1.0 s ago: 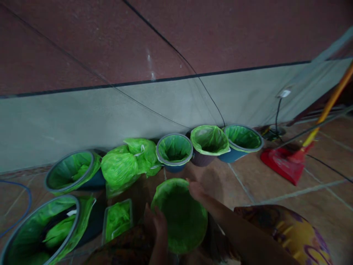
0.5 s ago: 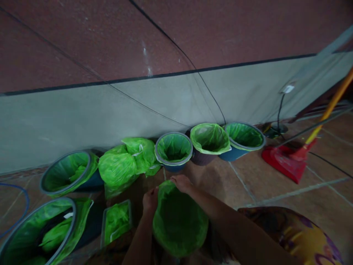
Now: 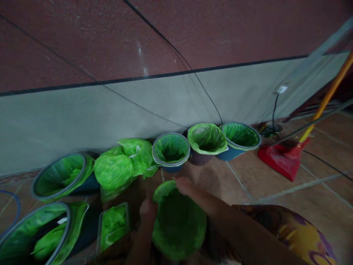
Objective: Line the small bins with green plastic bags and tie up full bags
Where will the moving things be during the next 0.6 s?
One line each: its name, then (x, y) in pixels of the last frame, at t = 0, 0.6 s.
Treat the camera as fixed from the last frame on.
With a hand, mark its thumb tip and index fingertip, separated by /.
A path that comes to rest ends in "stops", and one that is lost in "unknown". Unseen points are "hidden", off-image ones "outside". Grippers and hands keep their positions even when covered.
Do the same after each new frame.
left hand: (157, 204)/(152, 195) (154, 196)/(157, 194)
right hand: (176, 186)/(171, 179) (164, 188)/(161, 189)

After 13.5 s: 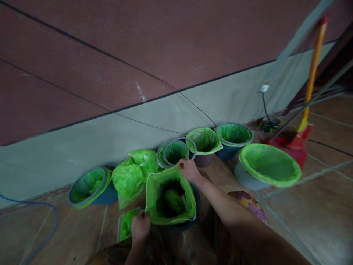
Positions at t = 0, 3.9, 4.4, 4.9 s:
left hand: (146, 213)/(150, 216) (145, 205)/(146, 212) (163, 213)/(167, 223) (157, 214)/(161, 231)
right hand: (180, 166)/(177, 167) (194, 176)/(198, 170) (195, 179)/(196, 180) (198, 172)/(198, 168)

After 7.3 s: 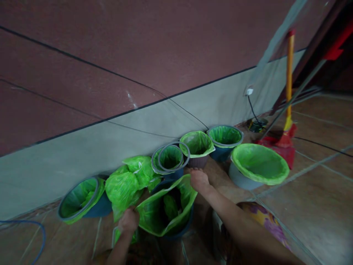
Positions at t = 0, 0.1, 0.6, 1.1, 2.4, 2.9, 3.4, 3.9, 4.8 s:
green drawstring bag with trash: (167, 208) (168, 208) (168, 208) (168, 209) (169, 206) (167, 205) (174, 204) (173, 208) (178, 207)
left hand: (135, 212)/(138, 212) (136, 212)/(138, 206) (162, 193)/(161, 186) (161, 190)/(163, 188) (158, 187)/(161, 189) (157, 189)/(159, 192) (144, 184)/(143, 184) (157, 184)/(162, 179) (175, 199)/(177, 204)
right hand: (194, 178)/(190, 175) (191, 177)/(187, 173) (169, 185)/(166, 184) (165, 183)/(164, 186) (180, 234)/(172, 229) (165, 220)/(163, 221) (164, 177)/(167, 178) (160, 192)/(160, 198) (163, 171)/(161, 172)

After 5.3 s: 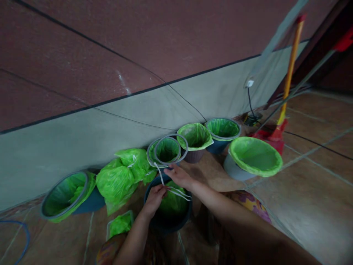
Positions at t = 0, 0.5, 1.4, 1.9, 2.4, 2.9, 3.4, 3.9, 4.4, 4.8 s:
left hand: (169, 187)/(170, 193) (164, 187)/(166, 188) (162, 188)/(166, 190) (161, 187)/(166, 188) (154, 189)/(155, 195) (160, 183)/(161, 187) (166, 186)/(166, 190) (166, 188)/(164, 189) (164, 191)/(165, 189) (164, 189)/(167, 189)
right hand: (164, 172)/(166, 168) (170, 200)/(174, 203) (168, 193)/(164, 192) (169, 181)/(169, 186) (179, 181)/(182, 184) (167, 181)/(172, 188) (165, 181)/(160, 185) (168, 187)/(167, 190) (169, 190)/(168, 192) (168, 186)/(166, 190)

